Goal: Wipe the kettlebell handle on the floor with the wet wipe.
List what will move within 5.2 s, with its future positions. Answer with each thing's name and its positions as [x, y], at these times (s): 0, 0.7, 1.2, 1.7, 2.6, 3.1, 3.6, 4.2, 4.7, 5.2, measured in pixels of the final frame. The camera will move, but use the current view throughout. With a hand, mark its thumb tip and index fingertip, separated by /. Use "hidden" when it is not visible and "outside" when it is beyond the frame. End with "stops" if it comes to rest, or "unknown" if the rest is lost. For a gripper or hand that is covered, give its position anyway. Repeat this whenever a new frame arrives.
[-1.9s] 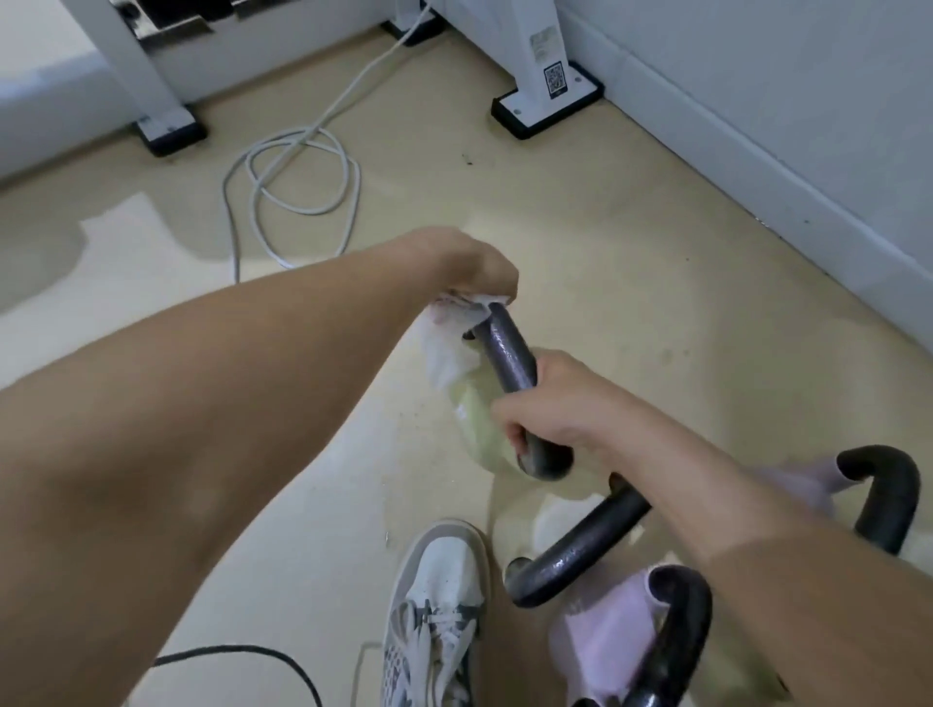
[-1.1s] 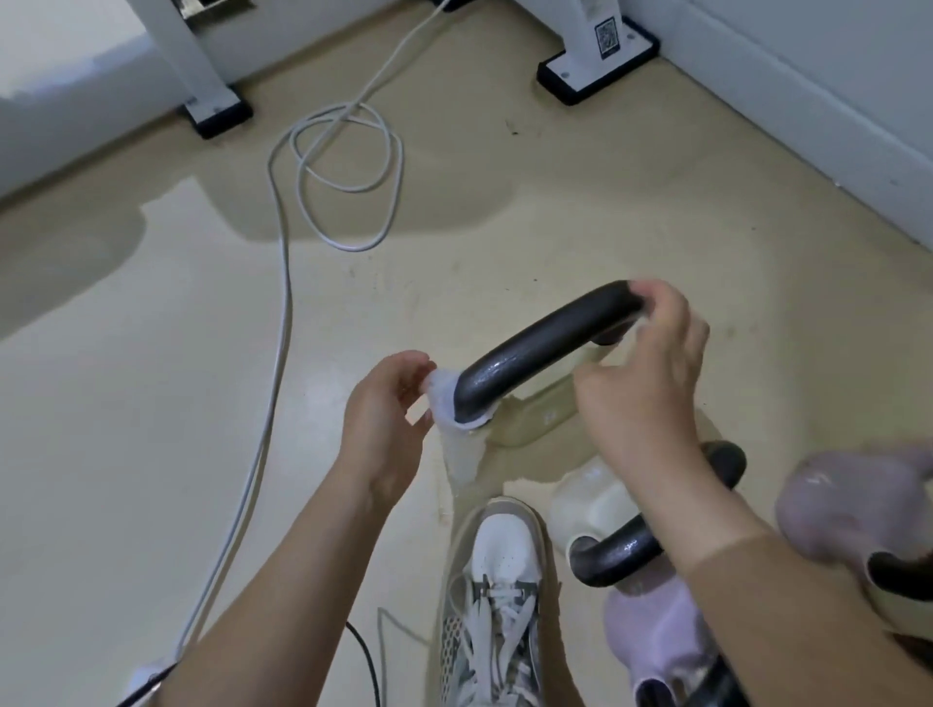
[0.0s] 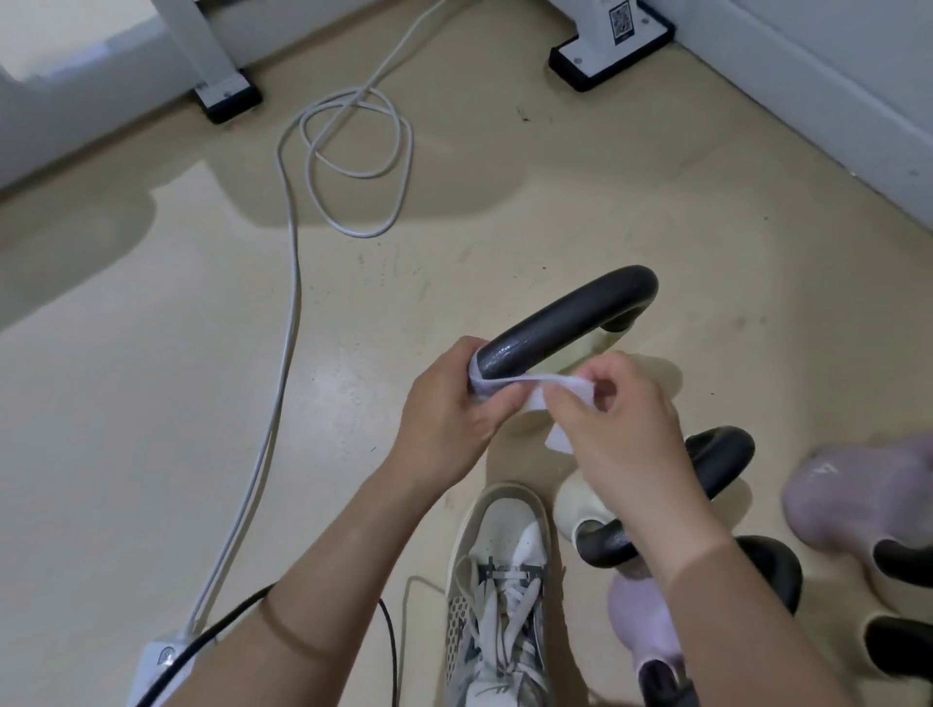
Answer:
pale yellow-green kettlebell with black handle: [557, 350] [559, 341] [545, 351] [563, 343] [581, 349] [558, 358] [571, 348] [563, 341] [573, 337] [548, 358]
white wet wipe: [539, 394] [500, 374] [495, 334] [566, 315] [631, 285] [561, 327] [491, 369] hidden hidden [491, 336]
left hand: [524, 384]/[511, 366] [547, 354]/[544, 325] [495, 269]/[495, 293] [438, 425]/[480, 418] [596, 301]/[598, 262] [596, 287]/[603, 264] [521, 374]/[511, 357] [631, 281]/[631, 277] [634, 308]/[628, 310] [499, 352]/[491, 348]
right hand: [554, 383]/[563, 389] [575, 340]/[573, 314] [607, 312]/[569, 294] [439, 361]/[467, 389] [604, 302]/[624, 288] [626, 306]/[617, 315] [536, 331]/[524, 338] [612, 312]/[604, 320] [661, 318]/[634, 250] [582, 356]/[562, 296]

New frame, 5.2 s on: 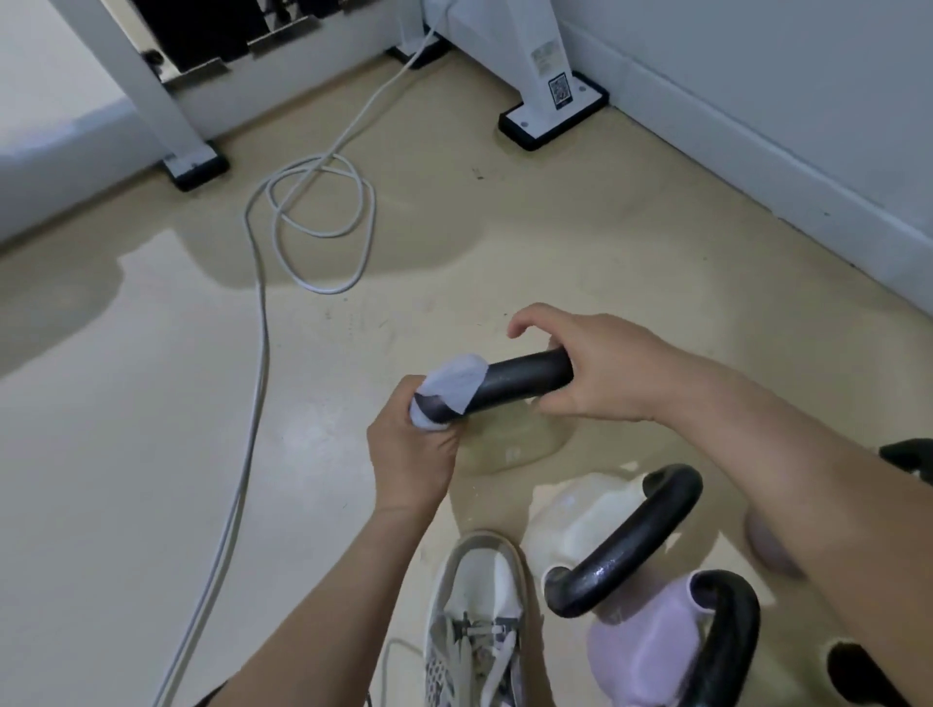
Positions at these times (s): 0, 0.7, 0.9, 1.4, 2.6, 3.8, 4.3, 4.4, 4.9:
pale yellow-green kettlebell with black handle: [503, 408] [516, 400] [525, 406] [527, 410] [521, 420] [606, 347] [768, 394] [786, 420] [781, 434]
white wet wipe: [449, 389] [478, 356] [495, 348] [462, 322] [483, 311] [647, 258] [835, 323] [861, 359] [798, 455]
left hand: [458, 403]/[449, 402] [489, 369]/[478, 346] [481, 357]/[491, 337] [449, 282]/[473, 319] [496, 329]/[503, 312] [618, 277]/[660, 265] [810, 328]/[855, 327] [827, 354]/[865, 362] [756, 458]/[738, 458]
right hand: [534, 405]/[512, 349] [494, 413]/[513, 415] [499, 415]/[508, 421] [520, 353]/[549, 288] [500, 308]/[488, 322] [628, 269]/[592, 262] [815, 326]/[778, 305] [827, 358]/[789, 341] [792, 451]/[761, 452]

